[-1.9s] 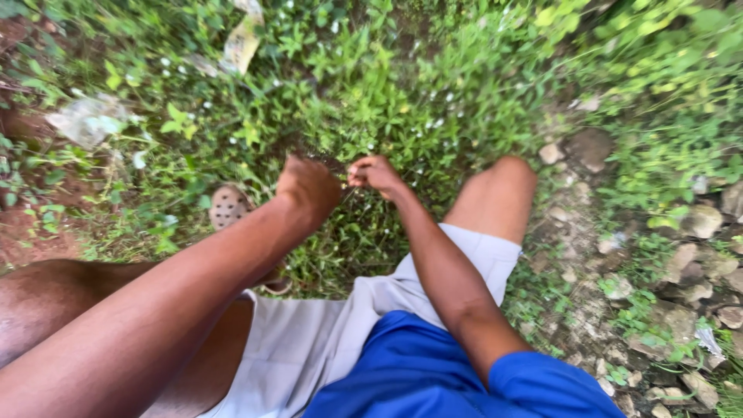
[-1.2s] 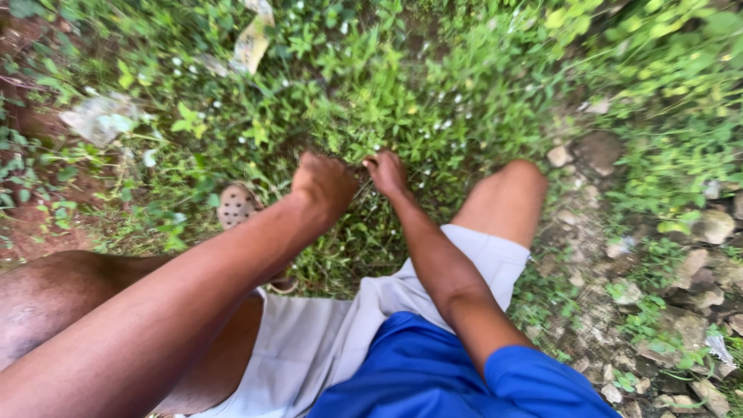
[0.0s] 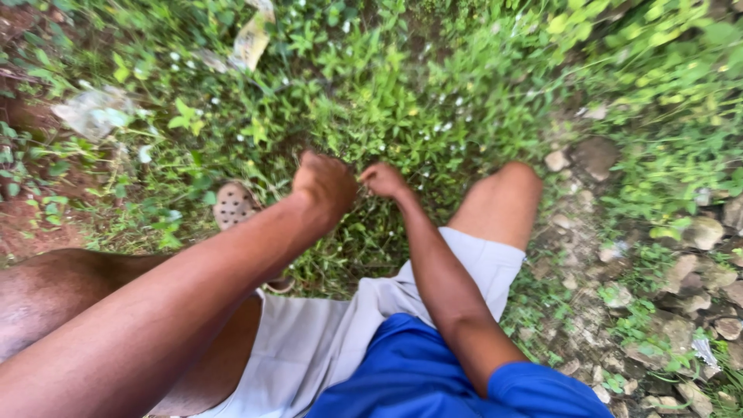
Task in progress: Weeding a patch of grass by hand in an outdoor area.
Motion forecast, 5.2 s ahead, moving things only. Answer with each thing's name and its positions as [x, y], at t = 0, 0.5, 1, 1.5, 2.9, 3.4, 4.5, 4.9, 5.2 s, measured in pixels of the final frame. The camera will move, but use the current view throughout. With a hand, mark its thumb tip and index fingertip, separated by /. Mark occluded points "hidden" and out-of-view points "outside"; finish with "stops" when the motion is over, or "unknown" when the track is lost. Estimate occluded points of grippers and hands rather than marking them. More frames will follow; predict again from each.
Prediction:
small green weed sprig: hidden hidden hidden hidden hidden hidden [437, 175] [459, 172] [477, 169]
left hand: [336, 202]/[329, 187] [327, 218]/[326, 198] [329, 208]/[323, 196] [340, 201]/[335, 193] [351, 205]/[349, 194] [349, 193]/[357, 185] [363, 196]/[368, 179] [400, 190]/[406, 168] [452, 200]/[447, 178]
right hand: [365, 186]/[359, 184] [357, 159]/[363, 148] [365, 155]/[365, 154] [346, 185]/[345, 182] [407, 163]/[413, 153] [411, 161]/[418, 156] [439, 176]/[441, 174] [405, 223]/[398, 210] [426, 187]/[422, 171]

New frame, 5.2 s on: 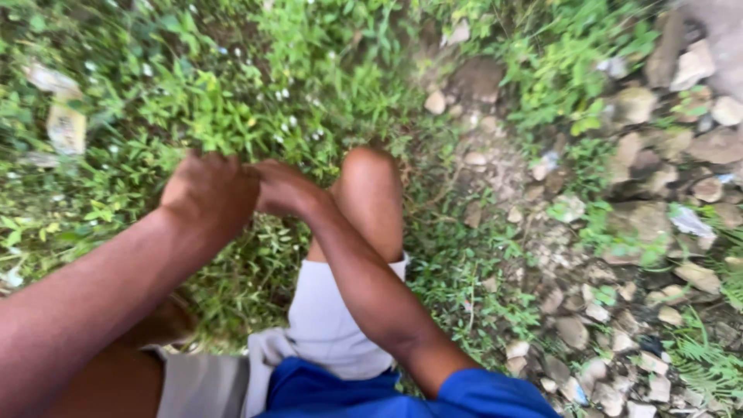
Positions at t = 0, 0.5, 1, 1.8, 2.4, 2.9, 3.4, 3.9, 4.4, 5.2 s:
small green weed sprig: [312, 157] [328, 140] hidden hidden hidden hidden hidden hidden hidden hidden
left hand: [235, 215]/[230, 192] [317, 138]/[313, 120] [368, 95]/[373, 76] [424, 238]/[438, 230] [396, 261]/[412, 265] [394, 253]/[415, 250] [380, 250]/[402, 246] [368, 282]/[393, 271] [365, 277]/[377, 266] [367, 283]/[387, 274]
right hand: [238, 204]/[232, 188] [314, 151]/[310, 131] [394, 208]/[413, 186] [335, 344]/[383, 327] [329, 405]/[390, 387] [378, 380]/[403, 369] [334, 296]/[349, 287] [361, 267]/[368, 266] [366, 277]/[368, 276] [295, 262]/[293, 270]

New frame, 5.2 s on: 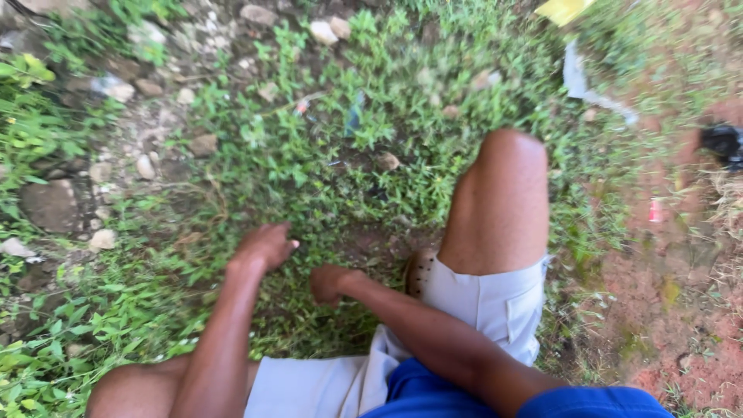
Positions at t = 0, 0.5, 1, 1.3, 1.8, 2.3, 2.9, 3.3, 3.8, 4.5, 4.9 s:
left hand: [298, 242]/[287, 221] [317, 253]/[316, 223] [311, 245]/[311, 245] [313, 238]/[313, 240] [329, 226]/[337, 222] [297, 223]/[288, 194] [293, 226]/[303, 219] [350, 269]/[347, 243] [297, 261]/[296, 254] [287, 262]/[292, 256] [296, 258]/[294, 252]
right hand: [321, 305]/[331, 301] [373, 241]/[371, 235] [359, 255]/[353, 251] [354, 248]/[347, 245] [352, 241]/[338, 229] [354, 212]/[346, 194] [347, 209]/[335, 190] [337, 219]/[322, 211] [319, 224]/[321, 217] [347, 255]/[342, 258] [315, 252]/[337, 262]

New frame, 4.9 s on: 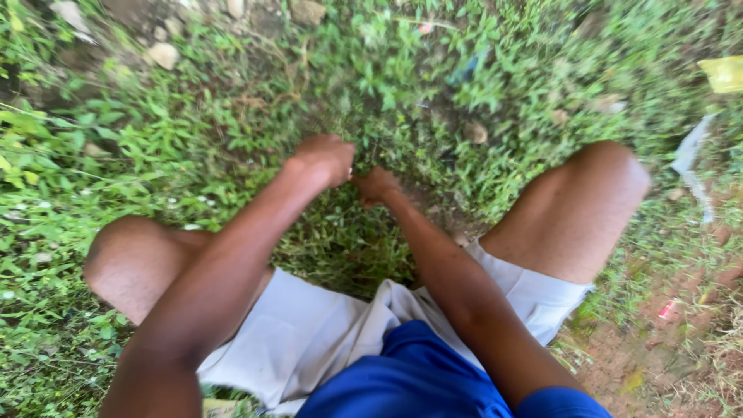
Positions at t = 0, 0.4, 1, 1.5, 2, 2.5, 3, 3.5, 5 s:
left hand: [341, 173]/[341, 166] [328, 168]/[337, 165] [332, 162]/[338, 162] [328, 163]/[336, 161] [333, 164]/[339, 160] [333, 163]/[335, 160] [328, 164]/[335, 156] [320, 168]/[328, 165] [323, 156]/[320, 145]
right hand: [349, 177]/[364, 198] [355, 186]/[373, 198] [361, 188]/[386, 186] [357, 170]/[369, 177] [353, 203]/[361, 207] [359, 175]/[369, 170] [351, 150]/[364, 139] [354, 148]/[361, 148] [335, 149]/[351, 133]

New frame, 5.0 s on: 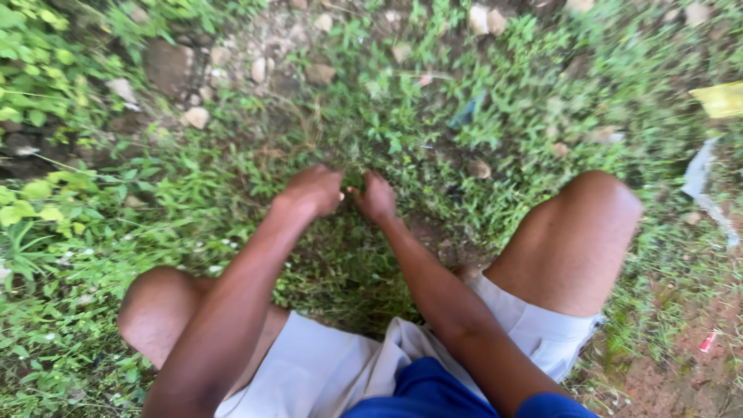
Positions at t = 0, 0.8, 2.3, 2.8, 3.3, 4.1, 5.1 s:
small green weed sprig: hidden hidden [371, 197] [386, 204] hidden hidden hidden
left hand: [337, 195]/[335, 185] [325, 194]/[336, 186] [332, 188]/[338, 184] [334, 185]/[340, 179] [339, 193]/[342, 191] [345, 192]/[341, 192] [364, 152]/[367, 159]
right hand: [348, 189]/[362, 174] [355, 188]/[357, 185] [370, 201]/[368, 199] [382, 214]/[383, 199] [401, 187]/[402, 187] [443, 181]/[422, 136] [461, 148]/[450, 118]

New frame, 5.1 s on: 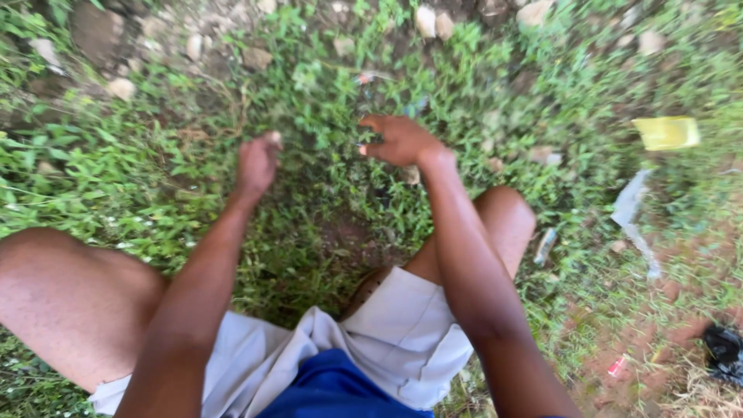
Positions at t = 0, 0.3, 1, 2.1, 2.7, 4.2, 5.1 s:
small grass tuft: hidden hidden hidden [356, 218] [318, 192] hidden hidden
left hand: [277, 143]/[283, 151] [261, 150]/[270, 157] [341, 208]/[339, 184] [360, 201]/[357, 204] [322, 184]/[326, 185] [382, 196]/[384, 191] [397, 214]/[399, 210]
right hand: [360, 152]/[357, 119] [358, 139]/[355, 109] [363, 129]/[357, 94] [360, 231]/[358, 217] [381, 221]/[379, 214] [344, 259]/[352, 252] [398, 224]/[402, 225]

